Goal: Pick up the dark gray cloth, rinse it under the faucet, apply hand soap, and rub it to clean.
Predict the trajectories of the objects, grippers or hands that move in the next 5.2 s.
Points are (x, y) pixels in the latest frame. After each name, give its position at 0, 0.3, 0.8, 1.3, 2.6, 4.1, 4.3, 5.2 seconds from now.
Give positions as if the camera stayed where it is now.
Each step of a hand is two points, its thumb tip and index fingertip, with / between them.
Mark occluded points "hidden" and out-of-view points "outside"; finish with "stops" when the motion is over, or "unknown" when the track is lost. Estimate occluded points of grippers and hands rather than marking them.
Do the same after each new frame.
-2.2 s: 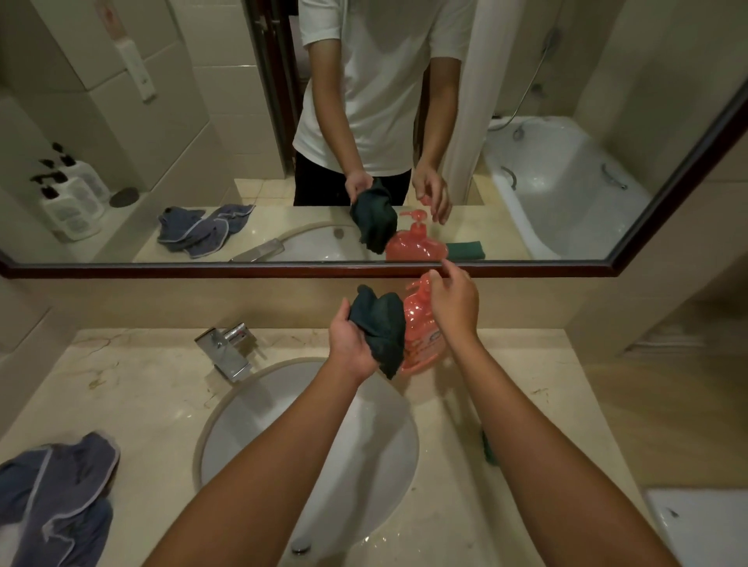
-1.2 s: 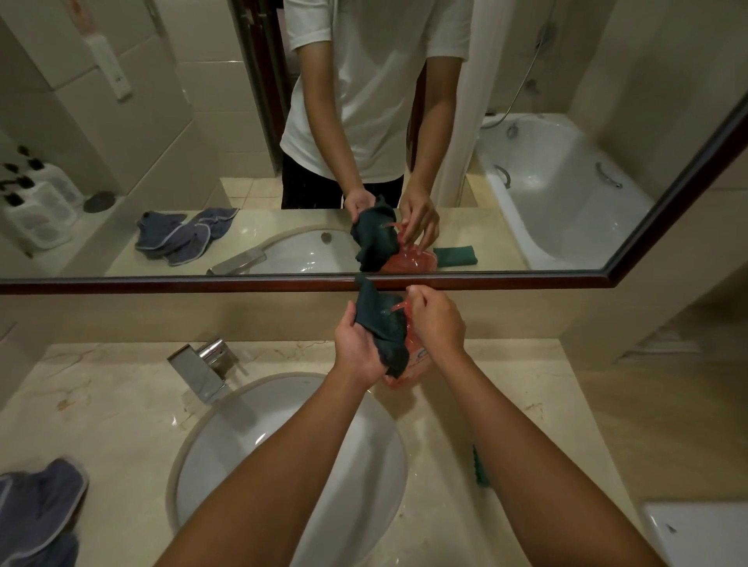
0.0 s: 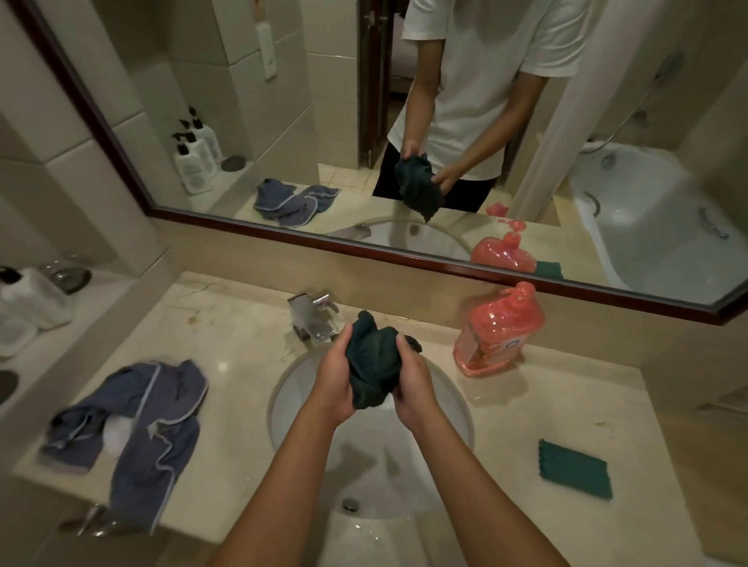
dark gray-green cloth: (374, 360) (349, 365) (313, 374) (315, 377) (368, 391) (374, 385) (391, 378) (393, 369)
left hand: (352, 323)/(384, 334) (315, 330)/(328, 344) (307, 333)/(318, 358) (308, 344)/(323, 362) (347, 355)/(351, 374) (370, 354)/(374, 371) (384, 360)/(395, 378) (389, 347)/(400, 364)
right hand: (396, 335)/(380, 339) (378, 338)/(374, 342) (337, 343)/(324, 365) (335, 347)/(322, 368) (393, 364)/(384, 375) (386, 362)/(372, 379) (400, 353)/(388, 367) (403, 339)/(393, 351)

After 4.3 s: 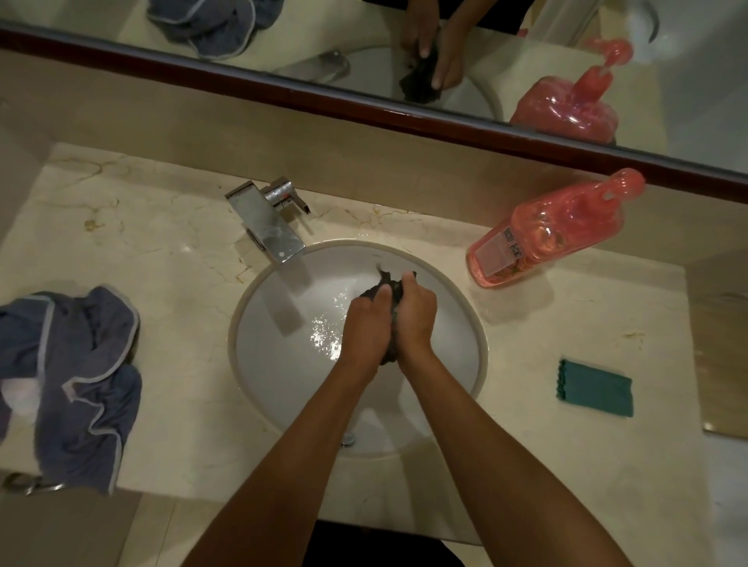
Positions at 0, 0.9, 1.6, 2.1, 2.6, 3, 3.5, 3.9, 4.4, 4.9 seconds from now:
dark gray-green cloth: (392, 313) (395, 304) (373, 310) (373, 310) (379, 310) (373, 308) (387, 301) (383, 301) (370, 320) (336, 303)
left hand: (381, 287)/(397, 311) (388, 270)/(405, 296) (363, 264)/(375, 287) (363, 274)/(375, 298) (372, 278)/(387, 303) (366, 275)/(378, 298) (377, 279)/(392, 297) (372, 284)/(390, 301) (361, 285)/(383, 303) (311, 270)/(330, 291)
right hand: (402, 276)/(388, 301) (408, 258)/(395, 280) (387, 276)/(370, 304) (382, 282)/(369, 308) (393, 277)/(379, 300) (388, 279)/(371, 305) (397, 267)/(382, 293) (392, 268)/(378, 296) (385, 267)/(368, 296) (359, 295)/(345, 288)

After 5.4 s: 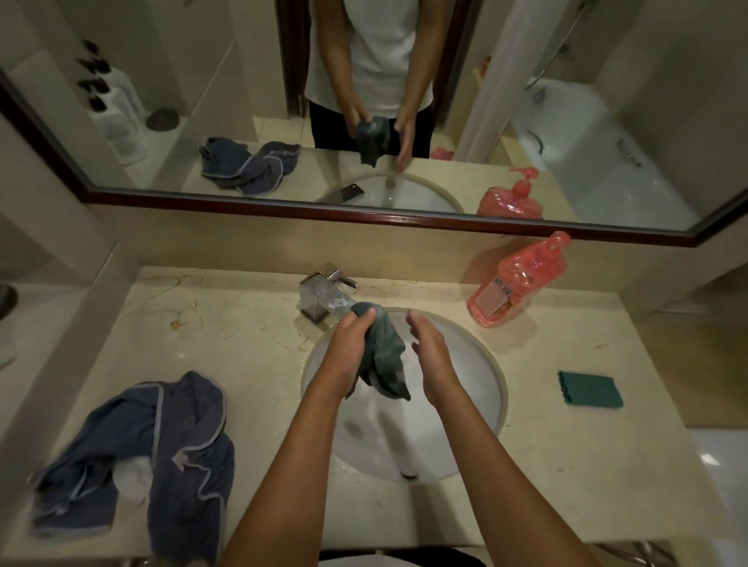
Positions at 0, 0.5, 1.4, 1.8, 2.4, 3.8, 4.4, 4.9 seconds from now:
dark gray-green cloth: (382, 351) (376, 370) (395, 352) (429, 362) (427, 355) (413, 352) (426, 354) (410, 354)
left hand: (372, 310)/(386, 314) (364, 318)/(376, 334) (382, 321)/(405, 331) (417, 335)/(432, 352) (415, 323)/(436, 337) (404, 327)/(419, 331) (416, 327)/(432, 335) (386, 307)/(403, 322)
right hand: (407, 311)/(398, 311) (385, 316)/(372, 332) (404, 318)/(391, 339) (435, 315)/(424, 330) (432, 321)/(421, 340) (419, 332)/(406, 347) (434, 308)/(423, 324) (406, 323)/(399, 340)

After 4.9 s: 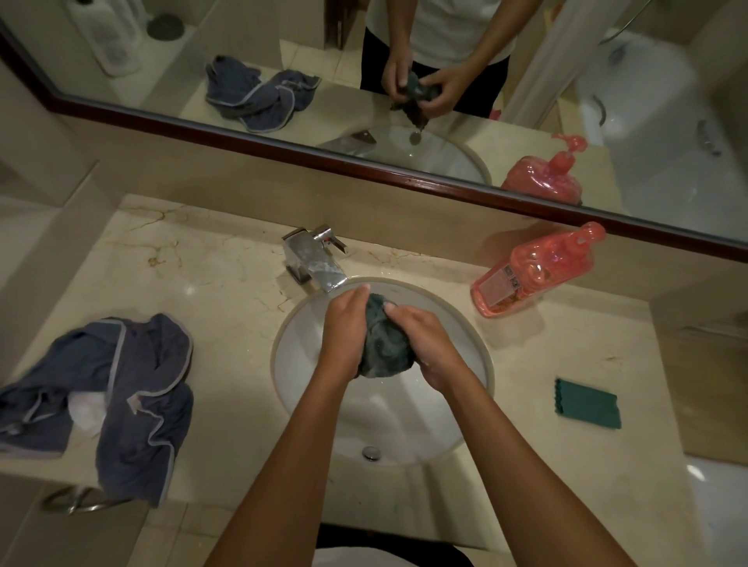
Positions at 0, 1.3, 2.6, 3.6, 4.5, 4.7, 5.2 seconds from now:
dark gray-green cloth: (383, 339) (381, 344) (379, 346) (365, 344) (376, 346) (387, 328) (387, 336)
left hand: (365, 282)/(380, 303) (374, 303)/(394, 316) (365, 299)/(389, 317) (356, 297)/(373, 316) (361, 285)/(373, 307) (376, 294)/(394, 314) (356, 297)/(373, 312)
right hand: (385, 304)/(375, 321) (408, 287)/(395, 312) (388, 303)/(376, 332) (371, 309)/(357, 335) (377, 305)/(368, 322) (408, 287)/(392, 293) (405, 299)/(397, 306)

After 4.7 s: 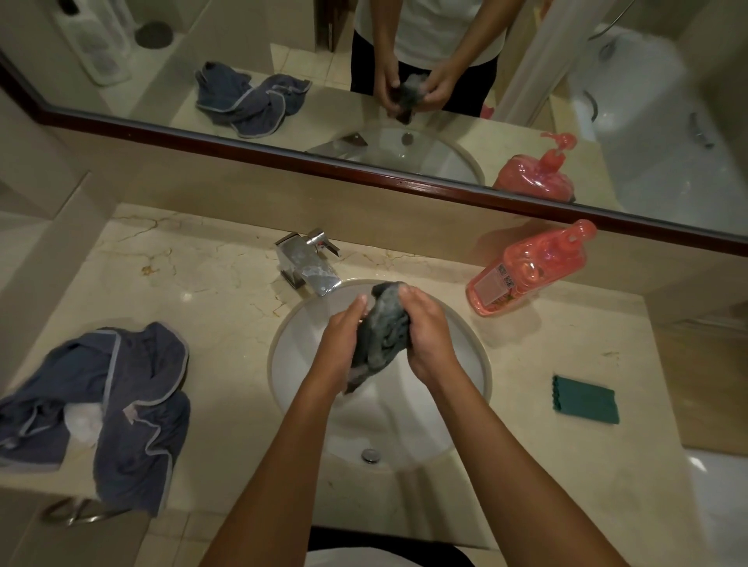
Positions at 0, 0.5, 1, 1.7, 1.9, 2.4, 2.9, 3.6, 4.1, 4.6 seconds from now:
dark gray-green cloth: (381, 331) (381, 338) (380, 349) (383, 346) (377, 351) (407, 321) (381, 345) (382, 341) stops
left hand: (369, 297)/(388, 317) (350, 301)/(367, 315) (368, 307)/(384, 312) (372, 305)/(389, 317) (357, 300)/(376, 308) (370, 310)/(384, 319) (369, 297)/(387, 309) (371, 300)/(383, 310) (369, 300)/(388, 328) (378, 298)/(395, 323)
right hand: (401, 289)/(386, 295) (398, 301)/(390, 309) (394, 310)/(380, 322) (386, 309)/(372, 323) (374, 321)/(370, 333) (429, 295)/(419, 292) (397, 301)/(377, 319) (399, 296)/(388, 305) (405, 295)/(389, 321) (407, 298)/(388, 327)

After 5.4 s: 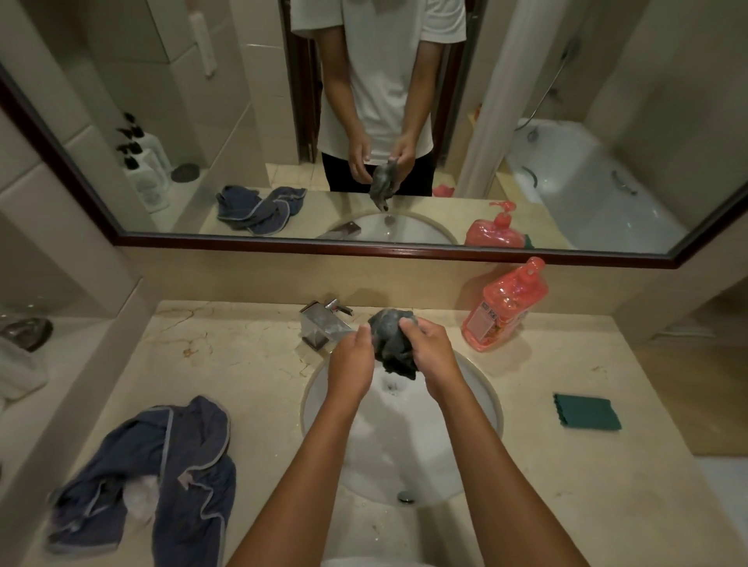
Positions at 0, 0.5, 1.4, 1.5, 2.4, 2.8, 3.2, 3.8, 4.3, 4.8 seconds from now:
dark gray-green cloth: (394, 340) (388, 384) (400, 365) (405, 357) (402, 377) (420, 365) (403, 360) (408, 362) (398, 363) (398, 363)
left hand: (363, 320)/(385, 341) (385, 339)/(400, 353) (390, 347)/(395, 351) (387, 350)/(391, 349) (399, 323)/(413, 337) (406, 328)/(417, 340) (368, 310)/(382, 317) (388, 321)/(401, 344) (382, 324)/(399, 344) (385, 323)/(404, 338)
right hand: (402, 321)/(388, 334) (415, 326)/(380, 343) (417, 327)/(402, 335) (422, 327)/(410, 328) (415, 347)/(404, 361) (427, 330)/(421, 340) (420, 377)/(421, 381) (413, 325)/(404, 345) (403, 336)/(395, 357) (407, 324)/(394, 346)

